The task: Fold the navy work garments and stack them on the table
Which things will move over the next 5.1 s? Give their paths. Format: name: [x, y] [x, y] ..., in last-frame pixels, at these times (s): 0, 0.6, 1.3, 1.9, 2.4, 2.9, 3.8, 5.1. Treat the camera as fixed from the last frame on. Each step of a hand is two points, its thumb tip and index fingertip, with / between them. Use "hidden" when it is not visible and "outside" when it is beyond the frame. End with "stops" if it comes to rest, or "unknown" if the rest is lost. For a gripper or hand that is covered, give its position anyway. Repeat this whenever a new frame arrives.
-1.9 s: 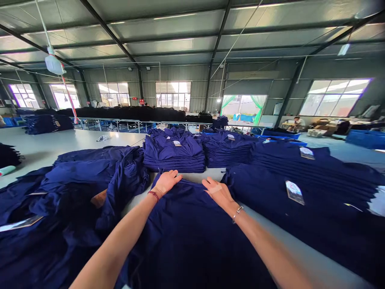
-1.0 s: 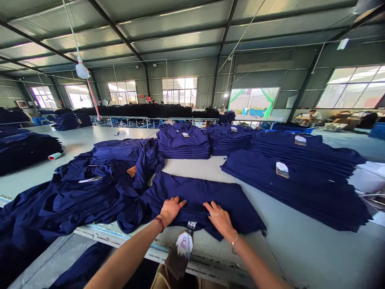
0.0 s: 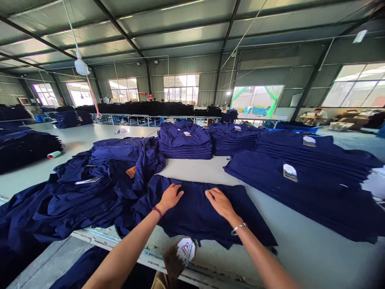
navy work garment with hang tag: [199, 210] [197, 217] [202, 211] [201, 206] [211, 198] [200, 215] [203, 215] [207, 218]
left hand: [183, 192]/[181, 186] [184, 195]/[179, 185] [188, 202]/[187, 195] [181, 217]/[187, 214] [189, 175]/[192, 175] [186, 184]/[191, 183] [191, 201]/[189, 191] [172, 198]/[168, 184]
right hand: [206, 193]/[204, 196] [203, 197]/[204, 190] [210, 201]/[209, 191] [213, 223]/[202, 215] [223, 182]/[213, 177] [211, 191]/[203, 184] [217, 203]/[218, 195] [244, 205]/[256, 198]

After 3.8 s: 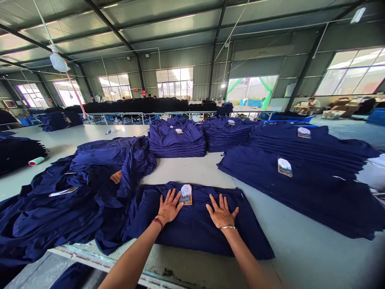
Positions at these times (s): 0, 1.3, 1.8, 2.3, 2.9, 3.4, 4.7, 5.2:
navy work garment with hang tag: [196, 218] [201, 224] [201, 227] [242, 203] [287, 163] [283, 176] stops
left hand: [182, 204]/[181, 193] [162, 202]/[158, 186] [162, 204]/[169, 191] [206, 177]/[217, 174] [251, 141]/[258, 140] [257, 163]/[251, 158] [244, 168]/[257, 166] [239, 174]/[251, 168]
right hand: [210, 204]/[212, 196] [238, 206]/[250, 197] [244, 224]/[232, 210] [281, 204]/[263, 194] [363, 168]/[352, 160] [319, 182]/[330, 180] [288, 189]/[279, 177] [286, 194]/[277, 179]

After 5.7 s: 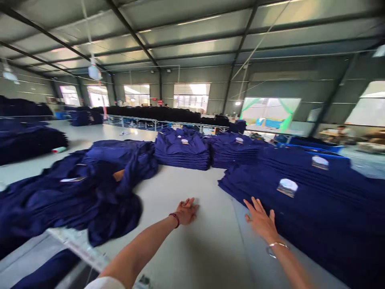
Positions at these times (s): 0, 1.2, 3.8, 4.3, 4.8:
navy long-sleeved work garment: [126, 157] [132, 159] [166, 204] [179, 213] [178, 222]
left hand: [195, 219]/[197, 207] [158, 206]/[162, 206] [167, 217]/[168, 202] [165, 208]/[168, 199] [177, 162]/[176, 158]
right hand: [249, 214]/[243, 201] [161, 216]/[164, 203] unknown

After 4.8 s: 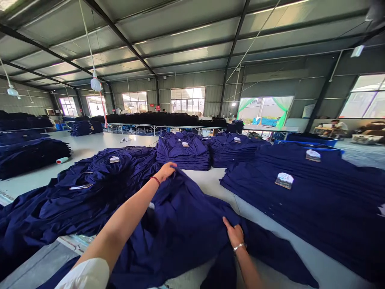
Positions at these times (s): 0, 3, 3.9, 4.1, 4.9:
navy long-sleeved work garment: [183, 225] [185, 217] [191, 211] [188, 209] [186, 199]
left hand: [180, 164]/[178, 160] [160, 191]/[158, 188] [177, 195]/[176, 187] [177, 178]/[177, 177] [172, 170]/[169, 166]
right hand: [223, 215]/[225, 218] [208, 221]/[210, 210] [213, 196]/[216, 195] [208, 184]/[208, 183] [213, 178]/[216, 176]

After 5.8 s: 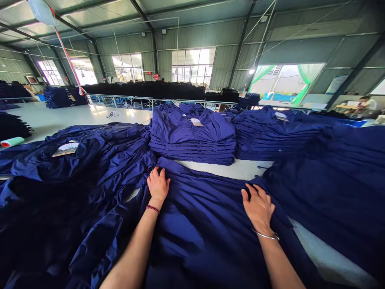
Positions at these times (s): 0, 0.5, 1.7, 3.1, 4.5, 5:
navy long-sleeved work garment: [208, 229] [207, 231] [205, 228] [208, 235] outside outside
right hand: [245, 191]/[246, 186] [246, 195]/[249, 193] [242, 188]/[242, 186] [240, 200]/[241, 193] outside/[215, 288] outside/[158, 272]

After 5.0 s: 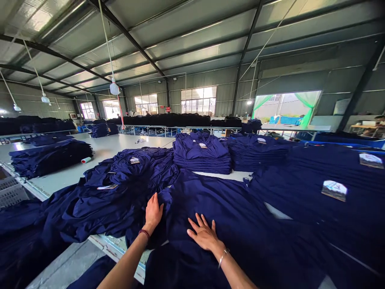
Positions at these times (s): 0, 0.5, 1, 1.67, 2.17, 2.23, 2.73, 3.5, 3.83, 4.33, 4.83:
navy long-sleeved work garment: [211, 229] [211, 223] [218, 220] [215, 221] [210, 219] [207, 218] [210, 220] [209, 217] [208, 216] [206, 215] [207, 218]
left hand: [160, 205]/[157, 193] [162, 200]/[170, 189] [157, 185]/[162, 181] [182, 209]/[184, 204] [174, 217]/[170, 217] [174, 208]/[171, 211] [177, 198]/[181, 196] [186, 223]/[190, 208] [172, 220]/[185, 210] [168, 218]/[184, 210] [182, 209]/[184, 204]
right hand: [187, 228]/[188, 219] [174, 202]/[169, 185] [178, 196]/[182, 183] [182, 213]/[181, 218] [205, 210]/[205, 214] [207, 207]/[208, 211] [246, 218]/[248, 214] unknown

